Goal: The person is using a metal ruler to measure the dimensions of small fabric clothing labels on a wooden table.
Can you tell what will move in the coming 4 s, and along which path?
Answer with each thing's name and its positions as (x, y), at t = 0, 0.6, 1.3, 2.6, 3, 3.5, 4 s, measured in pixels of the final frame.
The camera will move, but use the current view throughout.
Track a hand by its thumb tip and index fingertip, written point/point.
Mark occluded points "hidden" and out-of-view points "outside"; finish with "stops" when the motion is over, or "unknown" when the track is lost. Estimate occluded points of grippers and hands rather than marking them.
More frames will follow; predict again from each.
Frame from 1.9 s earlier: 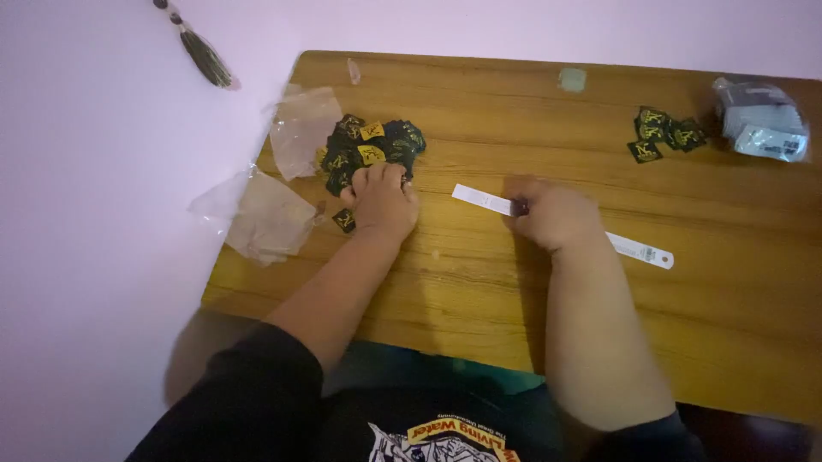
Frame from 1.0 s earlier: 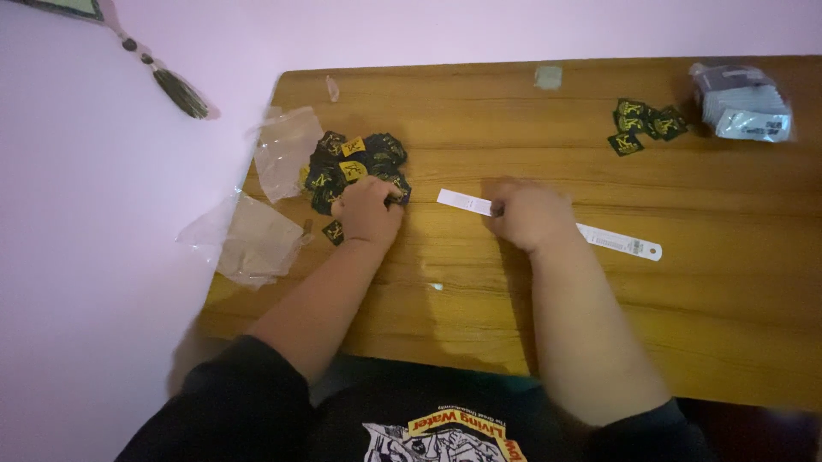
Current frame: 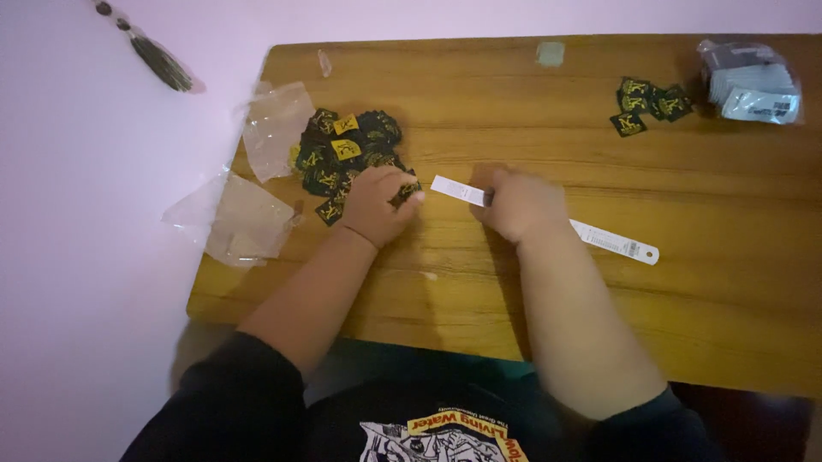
metal ruler: (546, 219) (543, 208) (528, 160) (553, 131) (557, 130) (555, 120) (559, 119)
black and yellow fabric label: (407, 191) (409, 186) (420, 159) (437, 156) (442, 162) stops
left hand: (420, 191)/(416, 179) (413, 187)/(411, 184) (420, 155)/(415, 155) (447, 166)/(450, 161) (442, 163)/(446, 158) (445, 165)/(453, 160) (441, 164)/(448, 156)
right hand: (475, 211)/(490, 197) (476, 208)/(479, 196) (474, 165)/(469, 140) (449, 161)/(448, 149) (454, 155)/(455, 151) stops

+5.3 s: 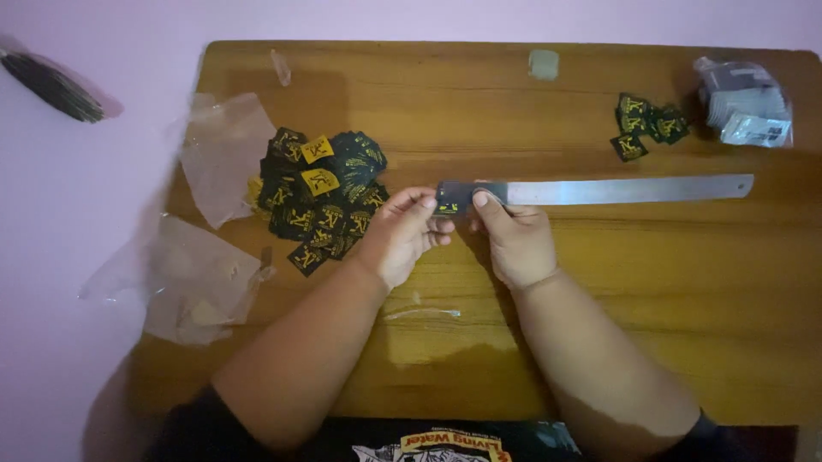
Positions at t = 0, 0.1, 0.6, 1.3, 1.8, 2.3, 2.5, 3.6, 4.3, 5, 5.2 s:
metal ruler: (595, 193) (604, 193) (597, 185) (593, 168) (605, 162) (620, 191) (598, 182) (628, 191) (629, 188) (619, 173) (608, 190)
black and yellow fabric label: (451, 203) (452, 202) (452, 212) (455, 223) (456, 226) (459, 208) (460, 212) (454, 217) (454, 216) (453, 216) (442, 218)
left hand: (433, 203)/(440, 197) (431, 199)/(437, 198) (438, 203)/(446, 198) (443, 217)/(452, 194) (445, 222)/(453, 202) (442, 209)/(441, 200) (445, 214)/(445, 198) (438, 207)/(442, 198) (439, 207)/(445, 195) (442, 209)/(444, 199) (438, 204)/(439, 199)
right hand: (479, 196)/(476, 191) (475, 196)/(471, 189) (466, 199)/(463, 197) (466, 202)/(462, 200) (465, 208)/(458, 206) (479, 205)/(478, 192) (478, 199)/(475, 189) (467, 208)/(460, 198) (468, 205)/(465, 196) (462, 208)/(455, 204) (483, 202)/(475, 205)

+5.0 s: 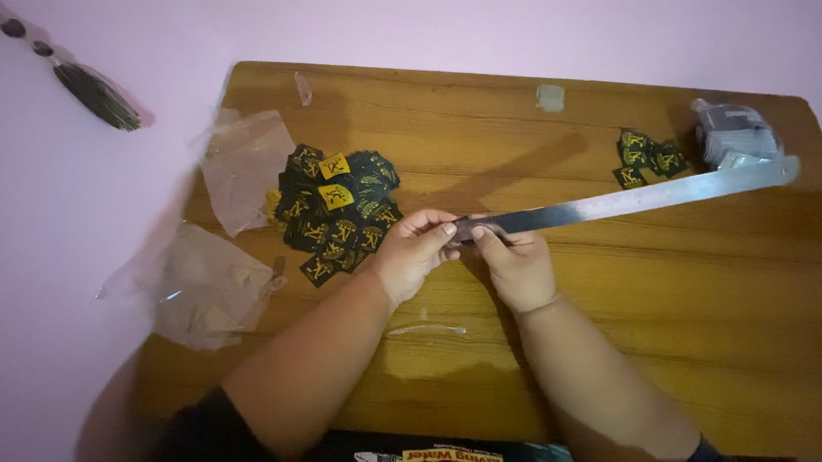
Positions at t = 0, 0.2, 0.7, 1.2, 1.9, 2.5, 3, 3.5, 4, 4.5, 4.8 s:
metal ruler: (624, 201) (613, 216) (613, 220) (597, 221) (611, 222) (615, 196) (575, 225) (621, 244) (620, 237) (629, 237) (593, 148)
black and yellow fabric label: (464, 235) (453, 237) (462, 235) (461, 228) (458, 229) (454, 234) (454, 218) (462, 232) (466, 234) (470, 236) (456, 223)
left hand: (453, 228)/(455, 219) (449, 223)/(450, 218) (453, 230)/(457, 221) (449, 232)/(455, 214) (447, 228)/(448, 215) (448, 232)/(453, 218) (438, 220)/(442, 212) (449, 225)/(454, 223) (456, 228)/(457, 220) (456, 231)/(456, 224) (450, 224)/(449, 221)
right hand: (473, 228)/(467, 223) (493, 223)/(485, 226) (483, 223)/(478, 222) (477, 219)/(473, 219) (476, 228)/(471, 222) (464, 234)/(458, 225) (474, 227)/(468, 227) (473, 229)/(469, 222) (477, 233)/(478, 218) (489, 234)/(485, 224) (484, 254)/(478, 224)

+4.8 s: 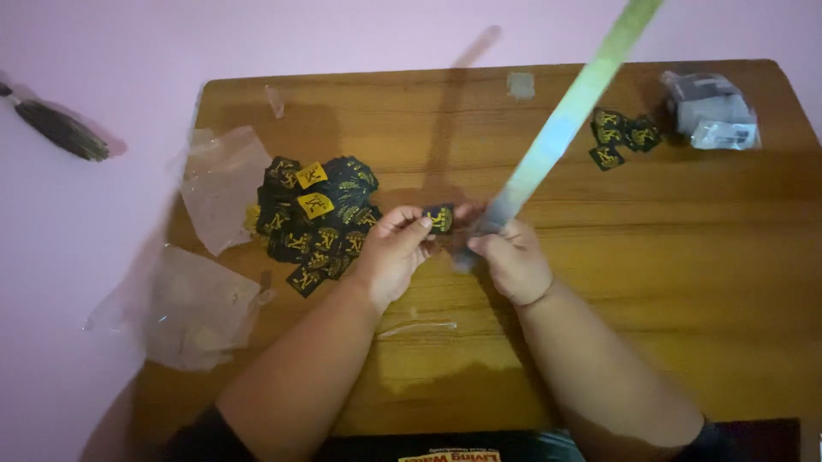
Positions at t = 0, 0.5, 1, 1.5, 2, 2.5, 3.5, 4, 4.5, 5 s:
metal ruler: (560, 131) (524, 149) (689, 191) (778, 209) (599, 113) (501, 130) (708, 135) (573, 228) (566, 211) (565, 206)
black and yellow fabric label: (438, 219) (451, 240) (522, 201) (602, 159) stops
black and yellow fabric label: (315, 205) (315, 205) (315, 205) (315, 205) (315, 205) (315, 205) (389, 218) (424, 223) (434, 231) (439, 239)
left hand: (432, 220)/(431, 218) (445, 242)/(443, 234) (439, 249)/(443, 245) (453, 263)/(456, 263) (456, 284)/(456, 281) (365, 220)/(357, 207) (332, 195)/(327, 189) (418, 223)/(417, 211) (420, 231)/(427, 230) (428, 235)/(426, 226)
right hand: (466, 247)/(457, 218) (467, 246)/(462, 241) (597, 170)/(594, 172) (697, 182)/(694, 179) (565, 205)/(569, 197) (552, 195)/(551, 184) (589, 167)/(592, 144) (449, 235)/(445, 217) (440, 229)/(433, 230) (452, 226)/(452, 231)

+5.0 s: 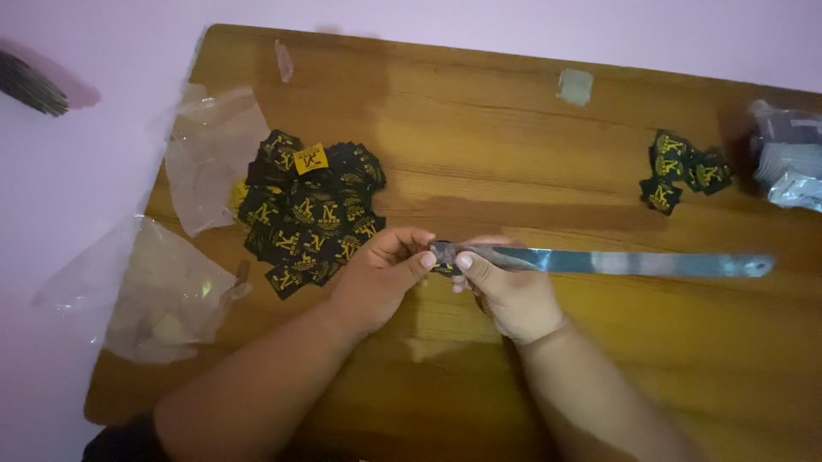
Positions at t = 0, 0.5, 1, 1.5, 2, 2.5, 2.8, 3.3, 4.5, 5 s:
metal ruler: (604, 263) (596, 254) (588, 249) (585, 252) (592, 254) (604, 242) (588, 251) (595, 267) (584, 282) (580, 277)
black and yellow fabric label: (444, 258) (449, 261) (455, 267) (451, 262) (452, 261) (457, 271) (454, 252) (454, 237) (454, 266) (457, 267)
left hand: (432, 256)/(431, 243) (437, 262)/(440, 252) (440, 264)/(446, 250) (434, 260)/(438, 241) (434, 263)/(438, 244) (439, 276)/(444, 256) (437, 265)/(436, 250) (426, 246)/(431, 248) (430, 255)/(436, 241) (436, 255)/(445, 243)
right hand: (460, 257)/(460, 261) (455, 258)/(462, 250) (478, 259)/(459, 240) (462, 257)/(458, 243) (462, 262)/(458, 250) (466, 275)/(461, 261) (465, 269)/(459, 244) (467, 263)/(463, 250) (445, 254)/(436, 269) (446, 253)/(458, 299)

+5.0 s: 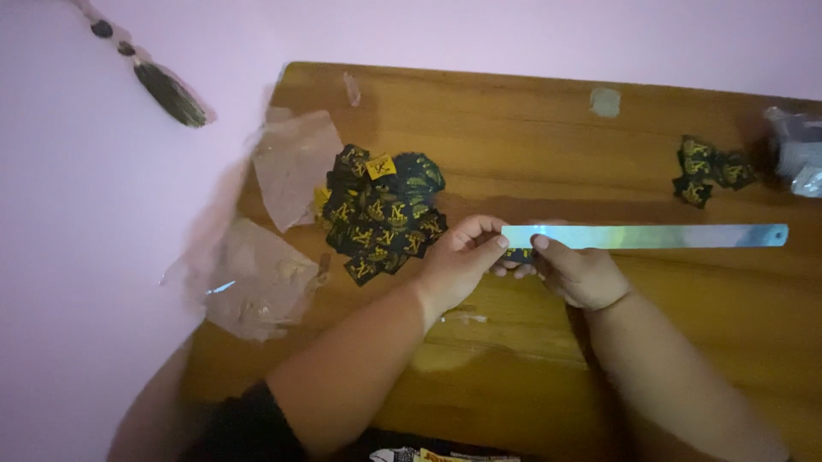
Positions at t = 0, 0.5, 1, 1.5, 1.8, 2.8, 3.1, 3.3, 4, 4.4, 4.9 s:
metal ruler: (645, 237) (640, 236) (664, 240) (674, 244) (671, 249) (664, 242) (659, 237) (669, 240) (665, 240) (651, 241) (665, 245)
left hand: (502, 241)/(507, 232) (502, 240)/(506, 227) (501, 241)/(503, 230) (503, 237)/(504, 229) (499, 239)/(502, 229) (502, 240)/(504, 234) (502, 240)/(502, 234) (504, 242)/(503, 234) (502, 243)/(505, 234) (503, 243)/(502, 234) (504, 246)/(503, 252)
right hand: (524, 228)/(535, 267) (528, 227)/(531, 272) (534, 244)/(527, 241) (535, 244)/(526, 250) (534, 245)/(522, 255) (528, 248)/(522, 250) (538, 246)/(524, 238) (533, 249)/(524, 247) (529, 251)/(527, 241) (525, 250)/(519, 242) (533, 251)/(533, 247)

